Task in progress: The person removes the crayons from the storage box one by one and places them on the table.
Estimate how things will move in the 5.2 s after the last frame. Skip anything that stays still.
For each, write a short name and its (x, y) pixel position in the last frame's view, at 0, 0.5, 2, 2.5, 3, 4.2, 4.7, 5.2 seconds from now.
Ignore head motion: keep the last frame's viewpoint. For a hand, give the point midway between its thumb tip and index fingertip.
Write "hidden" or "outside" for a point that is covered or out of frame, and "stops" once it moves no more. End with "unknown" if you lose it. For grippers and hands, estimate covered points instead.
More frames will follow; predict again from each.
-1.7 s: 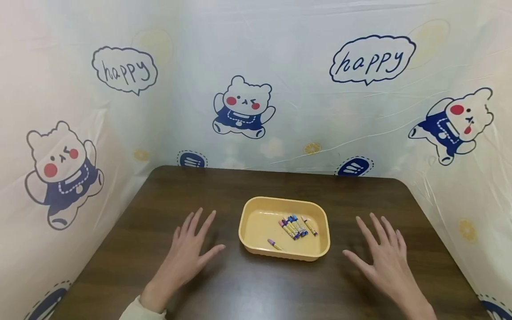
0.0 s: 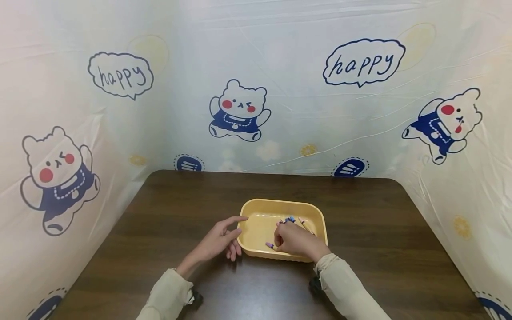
purple crayon: (273, 246) (274, 240) (336, 231) (336, 232) (335, 233) hidden hidden (335, 237)
right hand: (270, 248) (271, 245) (332, 239) (332, 239) (332, 241) (309, 213) (300, 222) (294, 225)

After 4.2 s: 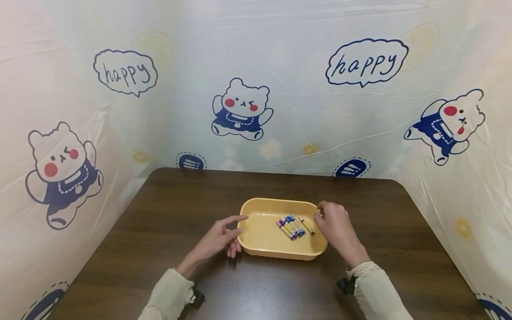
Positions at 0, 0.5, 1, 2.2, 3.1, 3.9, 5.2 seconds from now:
pale pink crayon: (307, 226) (307, 226) hidden hidden (311, 216) (336, 218) (339, 235)
right hand: (311, 212) (301, 221) (295, 224) (296, 228) (306, 223) (330, 222) (336, 239)

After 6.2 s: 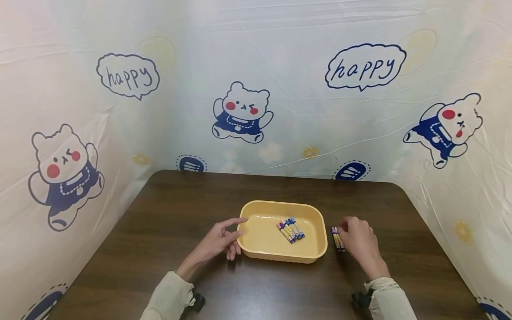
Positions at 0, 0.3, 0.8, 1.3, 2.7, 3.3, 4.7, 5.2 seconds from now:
blue crayon: (298, 228) (298, 228) (298, 228) (298, 228) (294, 227) (293, 225) (330, 216) (346, 222)
right hand: (332, 229) (322, 220) (298, 217) (292, 232) (290, 234) (290, 232) (325, 222) (342, 229)

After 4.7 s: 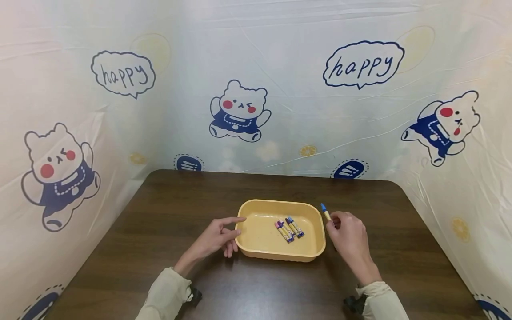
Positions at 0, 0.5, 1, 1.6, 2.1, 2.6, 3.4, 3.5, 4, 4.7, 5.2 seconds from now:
blue crayon: (328, 215) (344, 221) (344, 233) (341, 236) stops
right hand: (323, 221) (340, 228) (341, 239) (338, 241) (337, 243) (336, 233) (319, 216) (316, 215) (304, 214) (291, 228) (287, 233)

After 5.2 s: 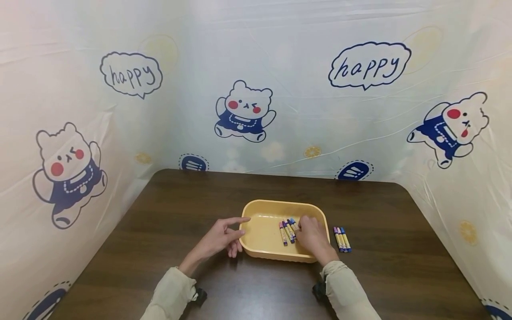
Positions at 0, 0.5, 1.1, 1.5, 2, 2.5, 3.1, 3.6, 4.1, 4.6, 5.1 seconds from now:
light blue crayon: (296, 227) (294, 227) (301, 222) (310, 220) (325, 216) (348, 222) (351, 237) stops
right hand: (291, 233) (290, 233) (296, 226) (305, 224) (322, 222) (344, 229) (347, 242) (346, 243) (348, 243) (332, 213) (300, 224)

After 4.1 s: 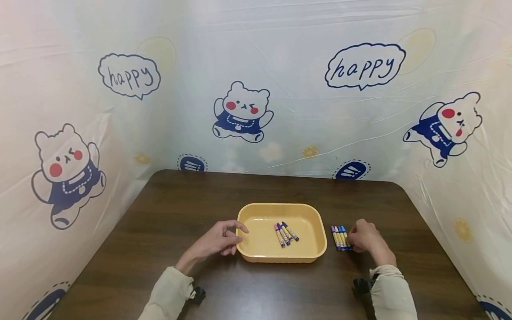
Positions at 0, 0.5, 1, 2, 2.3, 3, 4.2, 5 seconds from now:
dark blue crayon: (290, 231) (290, 231) (290, 231) (293, 238) (293, 237) (298, 233) (333, 219) (353, 227)
left hand: (237, 237) (235, 227) (235, 227) (237, 232) stops
right hand: (345, 242) (329, 212) (298, 223) (292, 247) (293, 247) (295, 241) (326, 223) (348, 232)

